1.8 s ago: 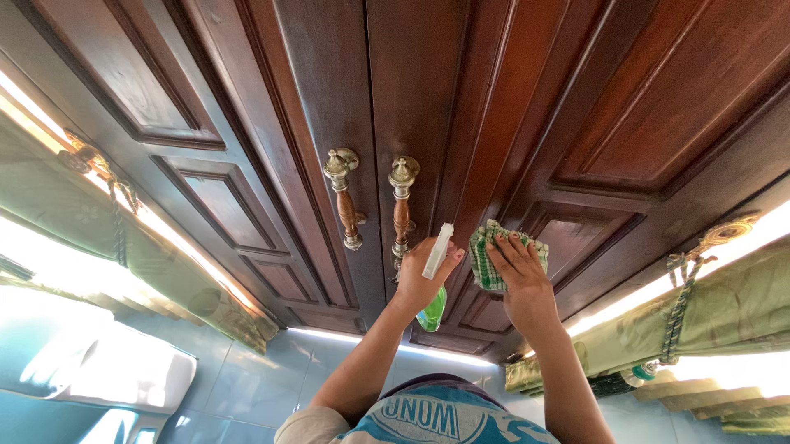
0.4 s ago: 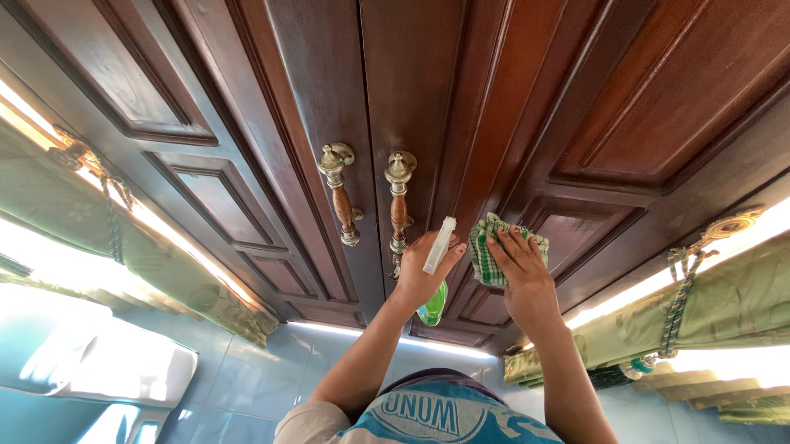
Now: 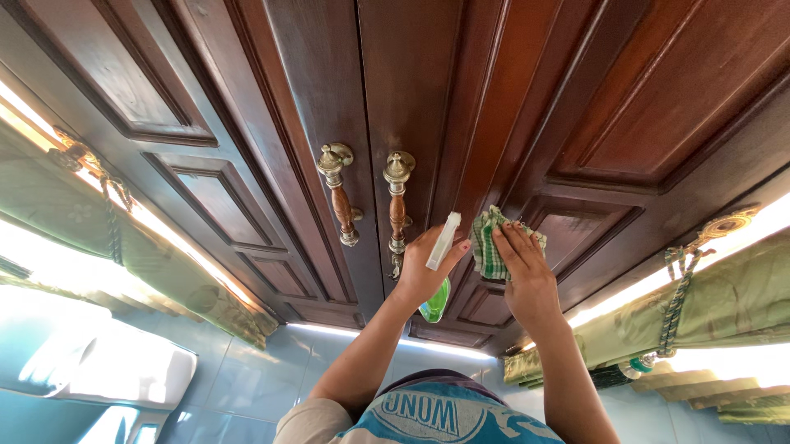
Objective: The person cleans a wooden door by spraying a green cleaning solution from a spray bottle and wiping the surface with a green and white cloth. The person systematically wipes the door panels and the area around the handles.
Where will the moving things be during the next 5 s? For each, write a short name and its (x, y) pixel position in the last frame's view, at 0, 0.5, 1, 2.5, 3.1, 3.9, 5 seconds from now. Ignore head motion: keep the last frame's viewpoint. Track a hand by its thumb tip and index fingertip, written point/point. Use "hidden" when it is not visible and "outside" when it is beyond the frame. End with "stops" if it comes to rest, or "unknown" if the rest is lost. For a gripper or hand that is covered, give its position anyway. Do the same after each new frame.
green spray bottle with white nozzle: (438, 286) (464, 264) (497, 290) (561, 211) (538, 187) (544, 149) (547, 160)
green and white checked cloth: (504, 244) (590, 202) (602, 194) outside (647, 88) (704, 23) outside
left hand: (465, 248)/(455, 230) (513, 215)/(501, 195) (576, 242)/(554, 237) (631, 130)/(608, 133) (611, 132)/(590, 106) (597, 88)/(595, 63) (594, 88)/(592, 62)
right hand: (513, 266)/(494, 229) (604, 209)/(612, 184) (623, 194)/(611, 175) outside (613, 140)/(587, 113) (651, 118)/(634, 57) (662, 23)/outside

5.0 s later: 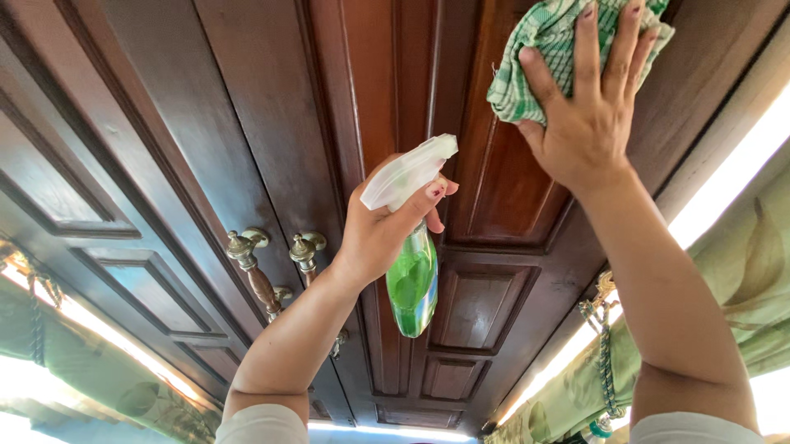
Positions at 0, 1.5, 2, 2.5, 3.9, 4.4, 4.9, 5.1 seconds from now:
green spray bottle with white nozzle: (413, 249) (325, 236) (302, 239) (277, 246) (202, 240) (199, 234) (199, 236) (181, 250)
green and white checked cloth: (574, 55) (448, 100) (413, 224) (394, 54) (377, 97) (349, 174) (294, 53) (331, 206)
left hand: (436, 187)/(439, 163) (337, 163)/(343, 143) (306, 169)/(314, 145) (282, 176)/(294, 154) (207, 168)/(223, 132) (208, 152)/(215, 121) (195, 154)/(199, 125) (173, 170)/(182, 141)
right hand: (516, 117)/(517, 53) (431, 145)/(384, 132) (415, 258)/(371, 243) (369, 98)/(335, 63) (362, 132)/(317, 115) (347, 207)/(305, 190) (276, 130)/(244, 67) (332, 236)/(306, 227)

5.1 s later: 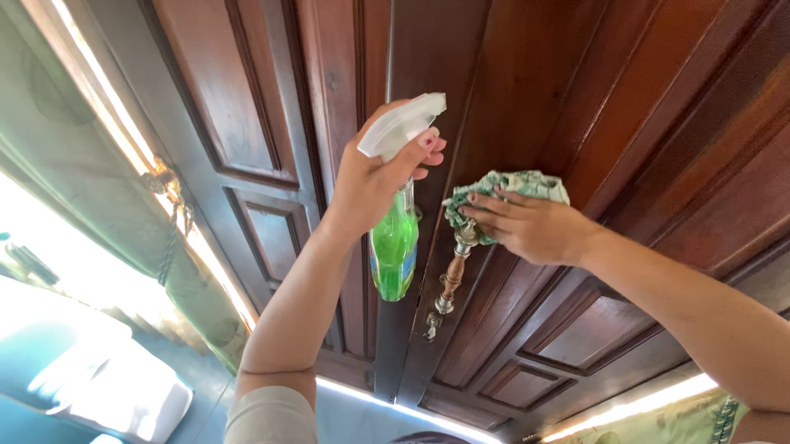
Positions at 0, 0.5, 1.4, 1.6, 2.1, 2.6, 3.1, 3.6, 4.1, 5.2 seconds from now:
green spray bottle with white nozzle: (396, 218) (392, 214) (312, 217) (310, 219) (305, 213) (286, 220) (269, 207) (260, 197) (267, 201) (276, 205)
green and white checked cloth: (506, 201) (510, 88) (445, 154) (454, 47) (437, 154) (390, 154) (383, 13) (412, 178) (424, 62) (401, 203)
left hand: (426, 137)/(424, 107) (417, 132)/(416, 95) (339, 174)/(348, 132) (337, 173)/(346, 136) (336, 154)/(344, 128) (306, 156)/(307, 120) (289, 141)/(302, 115) (292, 145)/(310, 113) (298, 151)/(314, 122) (301, 154)/(314, 128)
right hand: (500, 232)/(469, 216) (466, 158)/(446, 112) (449, 173)/(397, 171) (450, 77)/(405, 62) (433, 178)/(400, 173) (352, 193)/(352, 183) (348, 63)/outside (371, 198)/(382, 169) (389, 81)/(395, 37) (365, 210)/(374, 192)

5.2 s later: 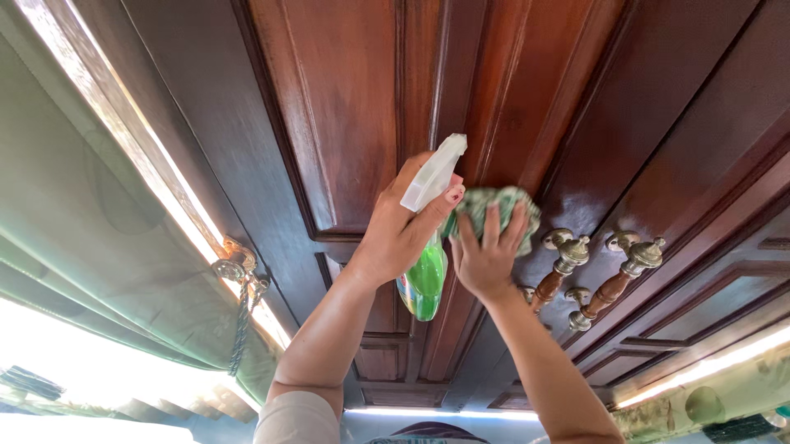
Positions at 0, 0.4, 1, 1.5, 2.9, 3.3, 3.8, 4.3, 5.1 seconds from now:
green spray bottle with white nozzle: (427, 254) (431, 256) (412, 264) (379, 266) (282, 242) (246, 242) (195, 258) (163, 270) (172, 287)
green and white checked cloth: (494, 217) (528, 115) (459, 208) (463, 73) (361, 101) (350, 157) (299, 64) (284, 157) (239, 146)
left hand: (454, 192)/(451, 160) (457, 191)/(455, 159) (427, 199)/(422, 161) (397, 197)/(391, 161) (283, 171)/(286, 148) (241, 169)/(240, 138) (191, 178)/(194, 149) (157, 195)/(164, 158) (173, 213)/(182, 181)
right hand: (451, 232)/(462, 211) (471, 134)/(483, 96) (423, 234)/(416, 222) (409, 97)/(406, 52) (335, 148)/(291, 129) (330, 203)/(304, 183) (265, 111)/(247, 75) (269, 198)/(249, 194) (233, 201)/(206, 180)

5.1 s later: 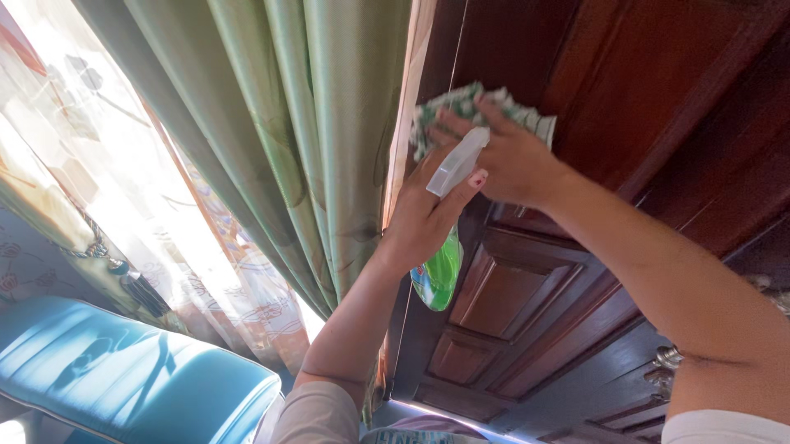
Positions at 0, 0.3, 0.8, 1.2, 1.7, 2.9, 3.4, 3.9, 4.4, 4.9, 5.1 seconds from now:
green spray bottle with white nozzle: (443, 248) (444, 243) (431, 244) (443, 238) (474, 234) (556, 234) (543, 242) (513, 248) (538, 265) (556, 262) (556, 262)
green and white checked cloth: (481, 121) (506, 36) (512, 75) (524, 125) (651, 46) (617, 177) (718, 31) (556, 207) (736, 62) (659, 155) outside
left hand: (479, 176)/(472, 146) (479, 170)/(470, 142) (465, 171)/(459, 142) (480, 162)/(473, 132) (521, 157)/(510, 129) (607, 158)/(597, 123) (584, 176)/(568, 145) (536, 191)/(523, 160) (571, 199)/(564, 178) (594, 204)/(589, 183) (587, 213)/(585, 185)
right hand: (453, 173)/(435, 148) (459, 87)/(441, 56) (476, 114)/(449, 97) (503, 180)/(480, 157) (587, 100)/(577, 50) (574, 213)/(556, 190) (648, 77)/(652, 16) (525, 234)/(513, 217) (644, 106)/(693, 39) (603, 189)/(619, 155) (717, 92)/(772, 16)

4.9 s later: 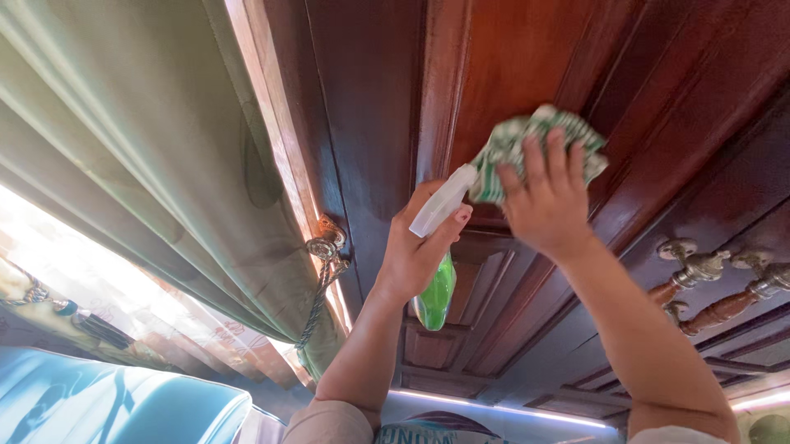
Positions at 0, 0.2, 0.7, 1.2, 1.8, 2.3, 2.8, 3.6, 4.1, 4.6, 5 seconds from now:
green spray bottle with white nozzle: (438, 271) (441, 270) (469, 270) (496, 276) (509, 280) (517, 284) (529, 288) (546, 303) (560, 303) (590, 313) (646, 326)
green and white checked cloth: (539, 153) (623, 43) (542, 222) (653, 98) (612, 151) (611, 211) (702, 100) (631, 167) (687, 185) outside (705, 197)
left hand: (463, 212)/(463, 191) (462, 220)/(462, 193) (492, 215)/(493, 185) (527, 219)/(521, 187) (544, 223)/(540, 194) (554, 228)/(548, 197) (568, 233)/(560, 198) (583, 252)/(572, 215) (613, 254)/(599, 219) (645, 263)/(632, 230) (686, 263)/(673, 234)
right hand: (499, 190)/(502, 158) (562, 93)/(590, 20) (519, 243)/(518, 225) (602, 134)/(640, 89) (585, 176)/(589, 145) (564, 225)/(598, 208) (642, 132)/(694, 81) (589, 186)/(623, 161) (663, 216)/(644, 209) (761, 176)/(742, 163) (720, 229)/(681, 225)

